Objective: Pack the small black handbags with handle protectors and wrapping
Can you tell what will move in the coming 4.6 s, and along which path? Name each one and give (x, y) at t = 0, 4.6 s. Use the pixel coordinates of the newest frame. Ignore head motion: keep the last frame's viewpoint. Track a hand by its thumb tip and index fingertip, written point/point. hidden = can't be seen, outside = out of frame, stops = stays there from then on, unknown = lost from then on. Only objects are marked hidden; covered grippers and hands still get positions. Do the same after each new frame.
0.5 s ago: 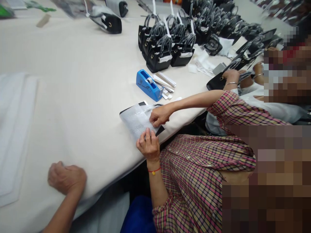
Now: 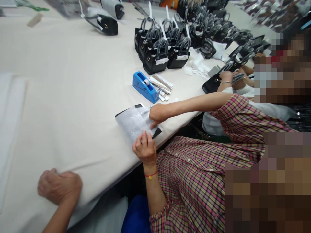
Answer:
right hand: (151, 127)/(156, 121) (151, 136)/(142, 136)

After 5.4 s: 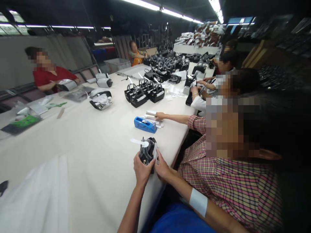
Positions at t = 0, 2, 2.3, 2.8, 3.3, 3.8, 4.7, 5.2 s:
small black handbag with white wrapping: (148, 153) (125, 179) (124, 183) stops
white cardboard strip: hidden (150, 143) (148, 142) (152, 165) (147, 179) (151, 181) (116, 206) (93, 222)
left hand: (152, 158)/(140, 151) (120, 187)/(107, 182) (121, 197)/(110, 194) (150, 169)/(148, 166) (149, 182)/(149, 180) (150, 191)/(150, 195) unknown
right hand: (153, 161)/(156, 149) (164, 141)/(164, 143) (152, 150)/(153, 149) (158, 172)/(154, 177) (155, 184)/(152, 185) (151, 171)/(152, 175) (154, 171)/(154, 171) (151, 168)/(150, 168)

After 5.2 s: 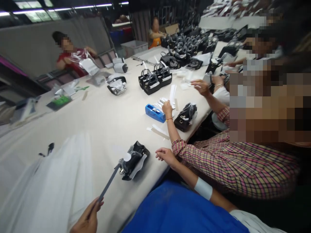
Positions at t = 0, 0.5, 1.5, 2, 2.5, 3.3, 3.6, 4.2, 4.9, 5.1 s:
small black handbag with white wrapping: (134, 161) (134, 161) (134, 161) (134, 161) (134, 161) (136, 162) (138, 162) (138, 162) (139, 166) (140, 166)
white cardboard strip: (109, 183) (113, 183) (132, 159) (132, 161) (133, 161) (134, 161) (138, 161) hidden hidden hidden
left hand: (99, 203)/(99, 197) (101, 199)/(101, 195) (123, 168)/(124, 167) (126, 170)/(124, 169) (126, 172)/(125, 171) (128, 171)/(127, 170) (132, 171)/(131, 170) (131, 178)/(133, 176) (136, 178)/(136, 176) (137, 178)/(137, 178)
right hand: (158, 153)/(156, 153) (156, 154)/(154, 154) (142, 148)/(140, 148) (142, 148)/(141, 149) (143, 149)/(141, 150) (145, 149)/(143, 151) (146, 148)/(144, 150) (146, 149)/(144, 152) stops

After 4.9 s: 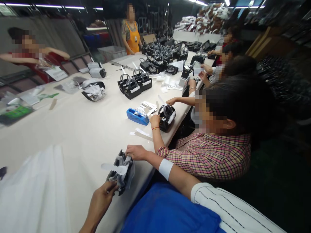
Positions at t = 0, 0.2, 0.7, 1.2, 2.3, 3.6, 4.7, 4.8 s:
left hand: (118, 185)/(118, 184) (119, 185)/(119, 186) (114, 184)/(113, 183) (112, 185)/(112, 184) (113, 183)/(114, 183) (117, 185)/(117, 191) (110, 184)/(111, 187) (108, 185)/(110, 186)
right hand: (128, 155)/(127, 157) (129, 155)/(128, 158) (126, 156)/(125, 156) (126, 154)/(123, 157) (126, 153)/(123, 156) (131, 157)/(130, 158) (122, 154)/(124, 156) (121, 160)/(120, 162)

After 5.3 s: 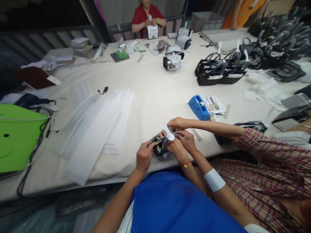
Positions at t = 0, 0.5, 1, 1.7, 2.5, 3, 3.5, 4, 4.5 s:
white cardboard strip: (161, 139) (160, 139) (161, 140) (161, 142) (160, 132) (159, 132) (159, 132) (159, 132) (158, 140)
right hand: (177, 134)/(174, 134) (177, 136)/(173, 134) (178, 137)/(175, 135) (177, 135)/(174, 134) (171, 126)/(166, 125) (165, 124)/(162, 123) (167, 125)/(165, 124) (168, 125)/(166, 124) (169, 126)/(169, 126)

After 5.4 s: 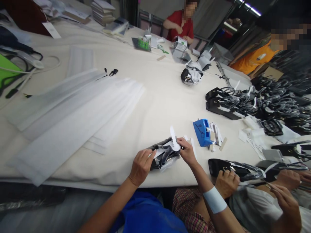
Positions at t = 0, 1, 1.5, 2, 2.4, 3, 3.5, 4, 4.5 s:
white cardboard strip: (161, 150) (163, 139) (163, 140) (160, 138) (158, 141) (156, 149) (143, 168) (163, 173) (167, 177)
left hand: (151, 157)/(157, 151) (151, 149)/(153, 143) (150, 146)/(153, 142) (148, 144)/(149, 147) (150, 144)/(149, 146) (147, 152)/(149, 149) (121, 182)/(129, 176) (137, 184)/(155, 180) (154, 201)/(159, 169)
right hand: (176, 145)/(172, 143) (173, 138)/(168, 134) (173, 139)/(167, 136) (170, 136)/(166, 135) (181, 139)/(179, 137) (197, 232)/(178, 212) (159, 188)/(158, 201) (174, 168)/(166, 175) (179, 168)/(171, 171)

